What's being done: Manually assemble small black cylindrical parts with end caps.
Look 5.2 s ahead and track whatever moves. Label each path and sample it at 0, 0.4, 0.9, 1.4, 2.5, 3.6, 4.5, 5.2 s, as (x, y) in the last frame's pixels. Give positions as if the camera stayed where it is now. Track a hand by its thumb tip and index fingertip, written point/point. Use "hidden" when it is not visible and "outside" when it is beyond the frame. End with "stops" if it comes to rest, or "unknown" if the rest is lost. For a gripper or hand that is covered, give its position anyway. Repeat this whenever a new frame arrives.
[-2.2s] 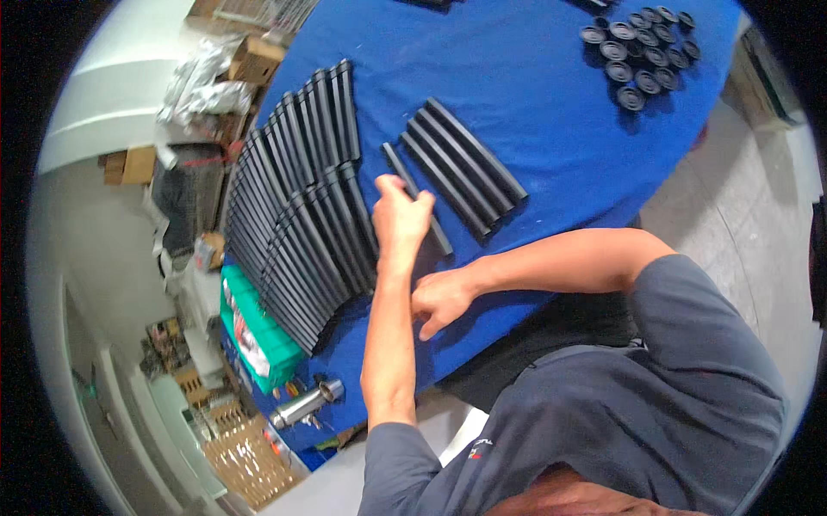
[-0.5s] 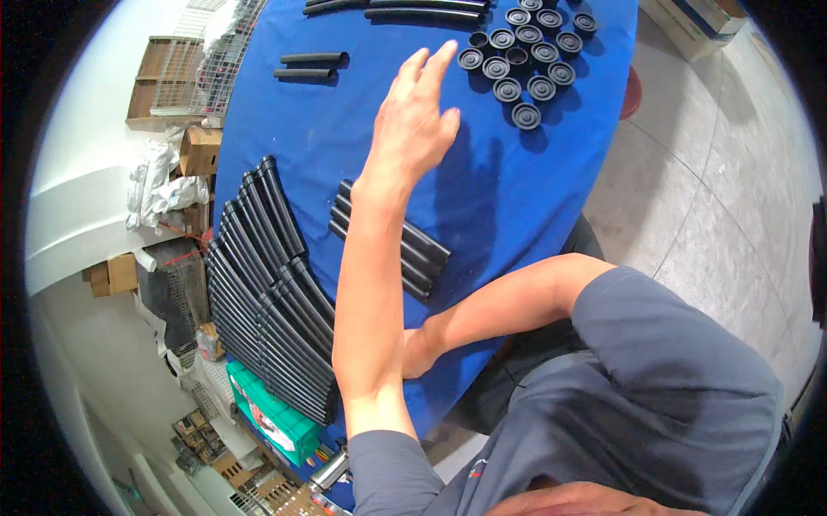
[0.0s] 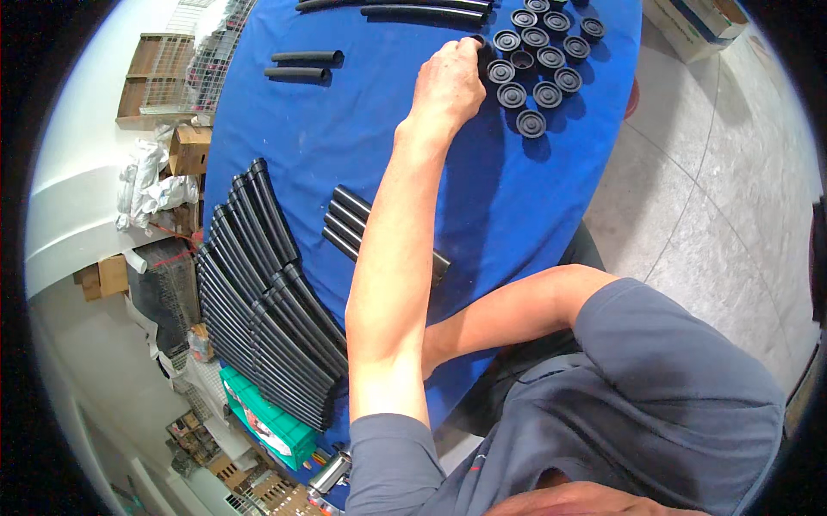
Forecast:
black plastic tube: hidden hidden hidden hidden (427, 409) (391, 399) (378, 414) (394, 399)
black round end cap: (464, 110) (460, 154) (454, 210) (368, 308) stops
black round end cap: (479, 45) (446, 157) (463, 196) stops
left hand: (466, 70)/(474, 44) (428, 190)/(439, 156) (463, 222)/(445, 186) (377, 309)/(358, 290) (443, 421)/(424, 405) (394, 402)/(378, 407) (368, 432)/(370, 415) (407, 399)/(390, 397)
right hand: (383, 380)/(357, 383) (397, 377)/(372, 384) (399, 390)/(383, 382) (411, 375)/(388, 373) (437, 409)/(417, 417) (411, 397)/(386, 400) (422, 410)/(381, 401) (402, 400)/(380, 402)

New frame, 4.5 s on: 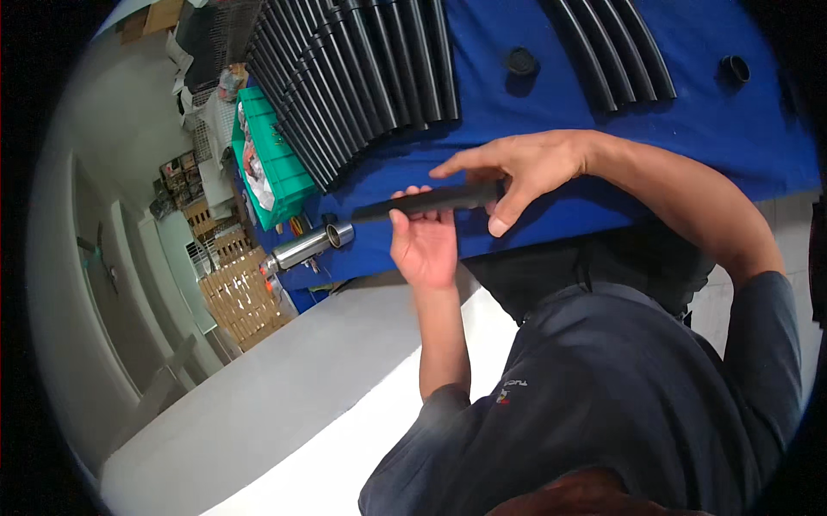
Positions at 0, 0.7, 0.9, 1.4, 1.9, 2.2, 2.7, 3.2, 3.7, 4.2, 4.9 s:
black plastic tube: (426, 201) (457, 194) (468, 211) (449, 191) (449, 184) (449, 180) (449, 172) (445, 193) (393, 210) (402, 205) (408, 194)
black round end cap: (521, 63) (521, 63) (521, 63) (521, 63) (511, 75) (456, 64) (445, 137) (460, 131) (462, 152) (468, 154) (474, 147)
left hand: (395, 217)/(410, 197) (466, 204)/(445, 189) (478, 231)/(469, 214) (451, 202)/(437, 177) (526, 81)/(503, 51) (476, 63)/(457, 32) (445, 133)/(425, 124) (441, 178)/(481, 158) (407, 195)/(412, 173) (423, 185)/(421, 167) (436, 170)/(435, 158)
right hand: (497, 229)/(441, 185) (481, 199)/(443, 185) (488, 210)/(450, 198) (480, 196)/(462, 176) (468, 161)/(451, 151) (467, 160)/(461, 139) (448, 155)/(434, 124) (457, 136)/(456, 138) (473, 171)/(453, 149) (477, 172)/(458, 150) (482, 161)/(466, 142)

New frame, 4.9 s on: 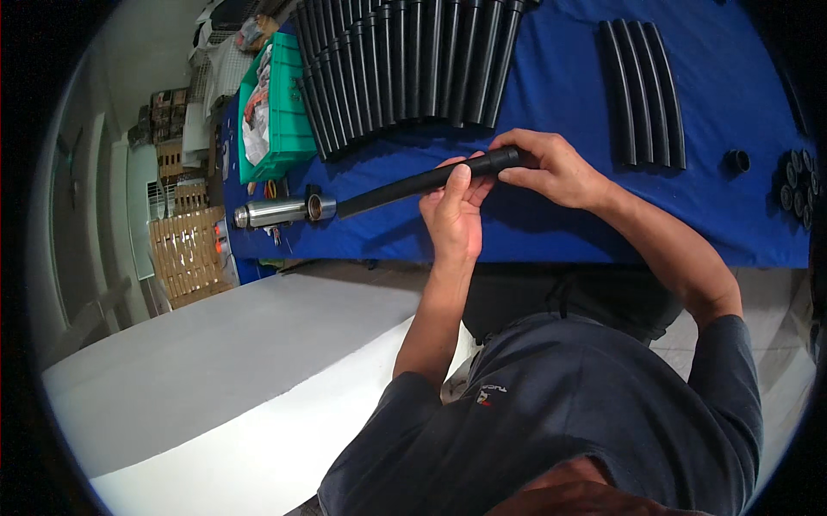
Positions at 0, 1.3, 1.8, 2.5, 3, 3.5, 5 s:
black plastic tube: (424, 183) (456, 176) (460, 177) (445, 179) (445, 179) (439, 179) (452, 181)
black round end cap: (504, 159) (528, 158) (530, 157) (503, 170) (500, 165) (491, 170) (515, 174)
left hand: (459, 169)/(459, 158) (434, 188)/(435, 171) (439, 190)/(436, 173) (419, 189)/(423, 172) (409, 190)/(421, 171) (412, 187)/(422, 169) (429, 187)/(434, 169)
right hand: (506, 174)/(495, 153) (513, 179)/(508, 147) (515, 175)/(507, 154) (496, 185)/(488, 157) (489, 183)/(485, 162) (486, 187)/(482, 164) (499, 193)/(499, 172)

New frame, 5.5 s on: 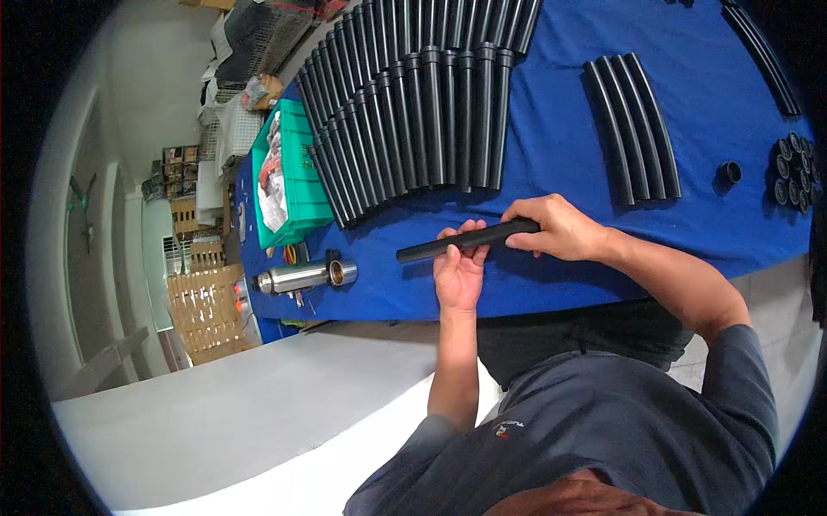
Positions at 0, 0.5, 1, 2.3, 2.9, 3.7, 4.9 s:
black round end cap: (526, 226) (525, 226) (528, 227) (526, 228) (515, 227) (512, 226) (525, 202)
left hand: (450, 247)/(451, 229) (454, 246)/(453, 228) (450, 245)/(454, 229) (449, 244)/(453, 228) (433, 247)/(442, 228) (432, 245)/(442, 226) (410, 264)/(400, 250)
right hand: (513, 238)/(507, 221) (516, 241)/(511, 222) (515, 245)/(510, 222) (518, 244)/(509, 218) (508, 247)/(505, 224) (504, 247)/(502, 217) (509, 218)/(505, 209)

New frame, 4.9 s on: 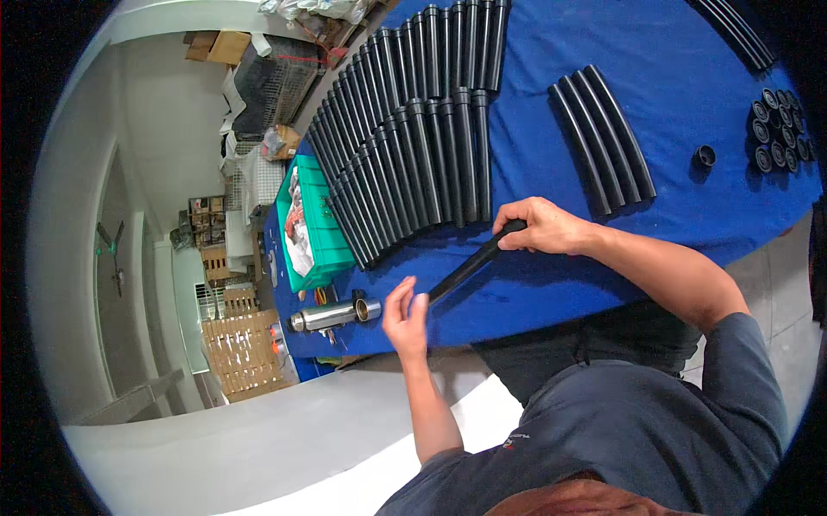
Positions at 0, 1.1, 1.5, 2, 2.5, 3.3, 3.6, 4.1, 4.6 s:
black plastic tube: (468, 268) (390, 45) (396, 50) hidden hidden hidden hidden hidden hidden
black round end cap: (514, 228) (391, 9) (393, 24) hidden hidden hidden hidden hidden hidden
black plastic tube: (583, 148) (583, 148) (583, 148) (583, 148) (583, 148) (574, 155) (544, 143) (447, 272) (454, 270)
left hand: (421, 296)/(411, 284) (398, 50)/(380, 49) (402, 63)/(387, 63) (400, 64)/(376, 61) (533, 111)/(510, 110) (572, 140)/(550, 134) (541, 131)/(518, 128) (435, 259)/(428, 249) (438, 257)/(434, 252)
right hand: (501, 245)/(498, 237) (496, 248)/(492, 228) (495, 247)/(491, 228) (493, 250)/(491, 233) (492, 256)/(495, 243) (499, 265)/(498, 250) (502, 265)/(499, 250) (500, 254)/(497, 247) (501, 254)/(498, 246)

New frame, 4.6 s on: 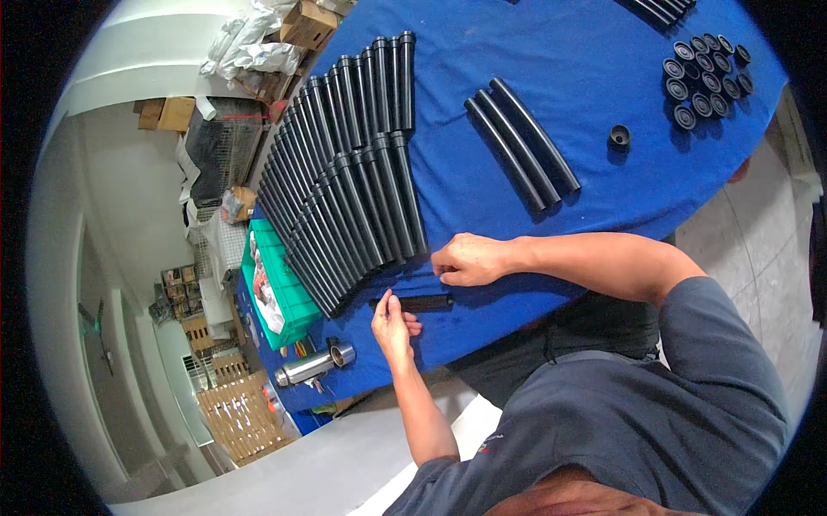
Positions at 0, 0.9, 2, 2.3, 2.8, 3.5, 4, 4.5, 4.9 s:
black round end cap: (619, 137) (619, 132) (451, 187) stops
black plastic tube: (412, 302) (410, 302) (411, 302) (414, 310) (442, 298) (440, 298) (439, 299) (415, 309) (430, 300)
left hand: (394, 294)/(391, 289) (620, 150)/(616, 136) (420, 307)/(420, 286) (414, 317)/(410, 295) (432, 320)/(430, 299) (441, 315)/(429, 302) (438, 313)/(429, 300) (398, 314)/(406, 304) (435, 311)/(424, 314)
right hand: (447, 279)/(444, 273) (448, 281)/(446, 275) (446, 281)/(445, 273) (447, 277)/(443, 270) (457, 306)/(419, 293) (458, 309)/(431, 303) (458, 308)/(434, 298) (463, 321)/(418, 299) (453, 300)/(424, 290)

